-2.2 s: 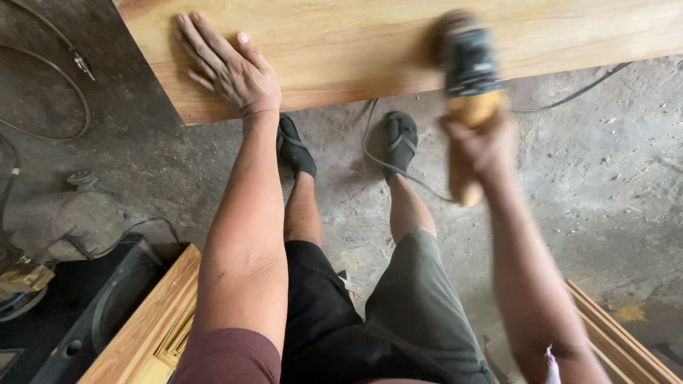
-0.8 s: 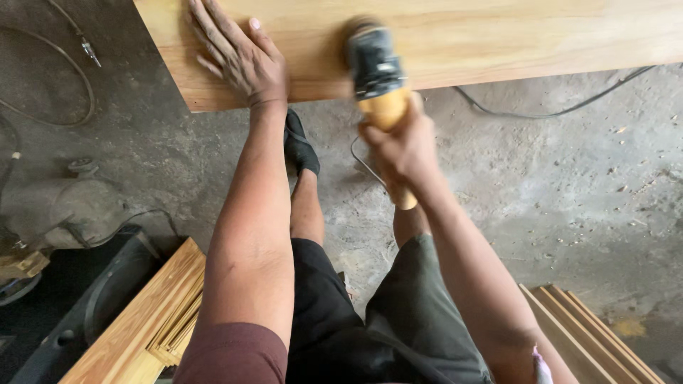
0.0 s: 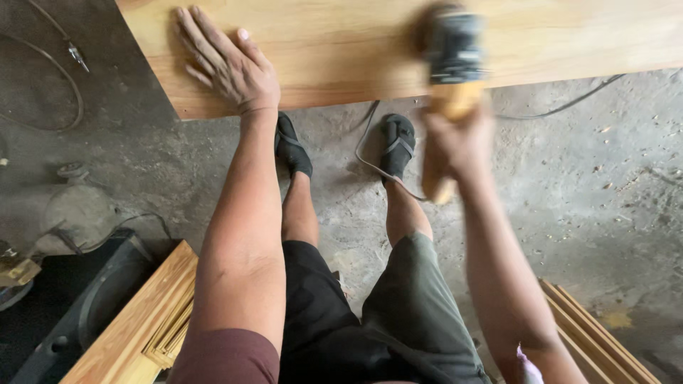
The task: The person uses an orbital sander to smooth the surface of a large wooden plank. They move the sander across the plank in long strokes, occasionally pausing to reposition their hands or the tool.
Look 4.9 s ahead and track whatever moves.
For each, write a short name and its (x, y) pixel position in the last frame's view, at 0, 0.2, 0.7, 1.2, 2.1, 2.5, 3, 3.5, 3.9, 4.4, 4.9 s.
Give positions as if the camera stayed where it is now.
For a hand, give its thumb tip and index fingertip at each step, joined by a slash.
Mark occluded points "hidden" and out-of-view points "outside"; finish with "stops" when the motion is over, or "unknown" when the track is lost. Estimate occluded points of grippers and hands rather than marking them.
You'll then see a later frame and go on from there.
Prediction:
yellow and grey corded sander: (455, 92) (395, 89) (533, 79) (486, 60) (491, 26) (572, 64) (273, 57) (233, 56) (145, 33) (210, 152) (242, 143)
left hand: (239, 34)/(196, 13) (239, 34)/(194, 14) (238, 35)/(194, 15) (241, 35)/(193, 15) (229, 39)/(182, 21) (333, 42)/outside (255, 123)/(203, 98) (273, 120)/(234, 84) (196, 84)/(150, 63) (263, 185)/(242, 166) (284, 185)/(258, 162)
right hand: (431, 112)/(452, 88) (391, 115)/(417, 86) (489, 97)/(506, 72) (453, 86)/(473, 67) (457, 53)/(470, 36) (548, 79)/(550, 75) (259, 86)/(270, 68) (219, 81)/(229, 63) (146, 63)/(148, 36) (210, 169)/(223, 147) (228, 164)/(243, 138)

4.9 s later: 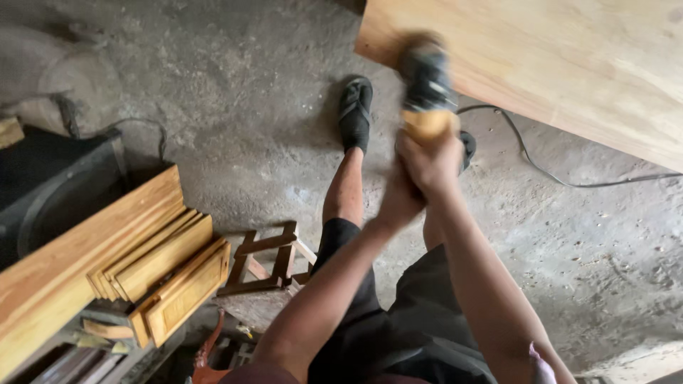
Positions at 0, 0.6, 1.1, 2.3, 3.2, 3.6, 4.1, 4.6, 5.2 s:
yellow and grey corded sander: (428, 115) (522, 140) (523, 151) (607, 154) (655, 165) (587, 88) (607, 193) (665, 236) (604, 166)
left hand: (442, 183)/(422, 142) (468, 188)/(467, 138) outside outside outside outside (560, 10)/outside (586, 30)/outside (567, 63)/(561, 23)
right hand: (405, 130)/(433, 110) (487, 145)/(504, 135) (496, 156)/(521, 147) (577, 153)/(591, 143) (626, 156)/(636, 150) (557, 109)/(581, 102) (592, 191)/(609, 181) (650, 230)/(664, 225) (583, 185)/(608, 174)

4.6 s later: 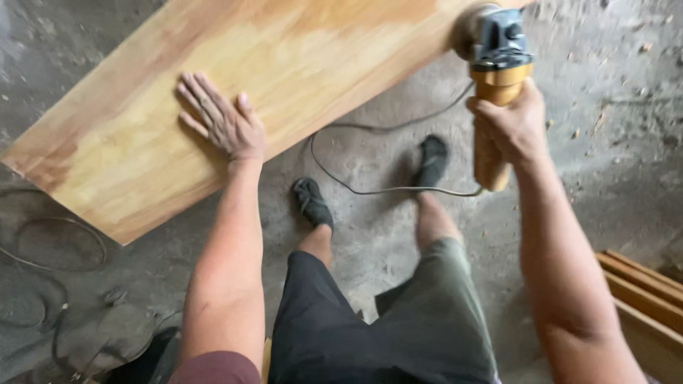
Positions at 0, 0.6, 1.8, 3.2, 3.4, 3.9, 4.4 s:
yellow and grey corded sander: (498, 83) (387, 97) (492, 23) (388, 76) (432, 46) (303, 131) (240, 181)
left hand: (238, 88)/(196, 70) (277, 92)/(240, 92) (386, 101)/(353, 79) (431, 114)/(374, 98) (468, 98)/(410, 74) (350, 158)/(304, 152) (281, 186)/(254, 191)
right hand: (472, 98)/(488, 75) (390, 126)/(406, 92) (475, 58)/(476, 30) (380, 105)/(399, 80) (416, 76)/(430, 55) (304, 156)/(317, 130) (245, 201)/(254, 175)

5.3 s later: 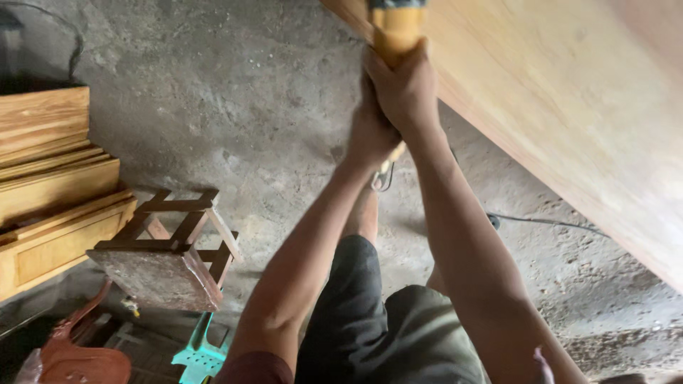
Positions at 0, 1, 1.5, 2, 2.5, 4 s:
yellow and grey corded sander: (396, 30) (370, 2) (488, 22) (408, 117) (604, 198) (602, 311)
left hand: (412, 105)/(362, 51) (395, 69)/(341, 18) (472, 103)/(432, 37) (431, 72)/(390, 21) (560, 243)/(565, 189) (649, 221)/(675, 205)
right hand: (369, 50)/(402, 48) (348, 12)/(370, 12) (447, 37)/(471, 40) (391, 15)/(427, 8) (571, 195)/(584, 190) (594, 312)/(601, 309)

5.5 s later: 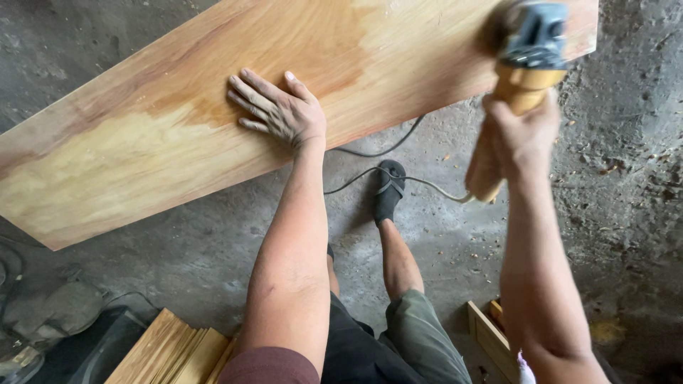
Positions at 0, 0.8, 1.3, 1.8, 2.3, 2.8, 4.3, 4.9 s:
yellow and grey corded sander: (525, 83) (422, 43) outside (427, 153) (514, 300) outside (526, 146) (424, 25)
left hand: (287, 72)/(240, 69) (283, 68)/(235, 65) (286, 67)/(237, 63) (278, 67)/(228, 65) (441, 358)/(444, 321) outside (582, 162)/(525, 158) (451, 48)/(411, 57)
right hand: (480, 105)/(506, 87) (401, 72)/(422, 47) outside (413, 171)/(440, 154) (485, 306)/(500, 288) outside outside outside

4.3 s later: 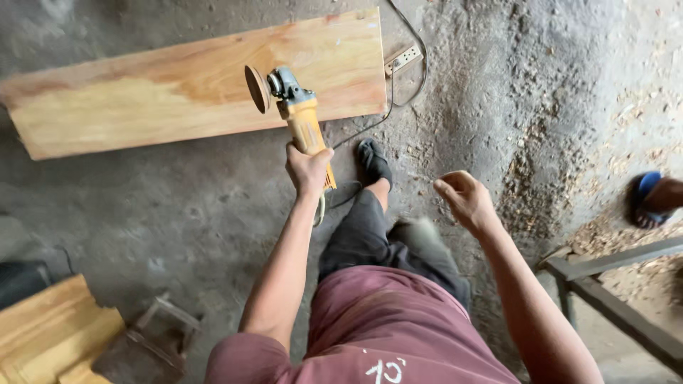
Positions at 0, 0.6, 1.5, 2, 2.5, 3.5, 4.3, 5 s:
yellow and grey corded sander: (303, 123) (300, 86) (300, 101) (318, 94) (316, 90) (293, 116) outside (107, 371)
left hand: (333, 141)/(308, 135) (313, 103)/(289, 100) (321, 113)/(303, 115) (334, 110)/(308, 109) (334, 101)/(308, 102) (310, 123)/(287, 126) outside (135, 363)/(102, 366)
right hand: (437, 179)/(443, 176) (397, 90)/(403, 95) (420, 72)/(416, 80) (421, 113)/(420, 115) (443, 112)/(441, 114) (484, 70)/(484, 60) (308, 199)/(308, 194) (162, 326)/(161, 318)

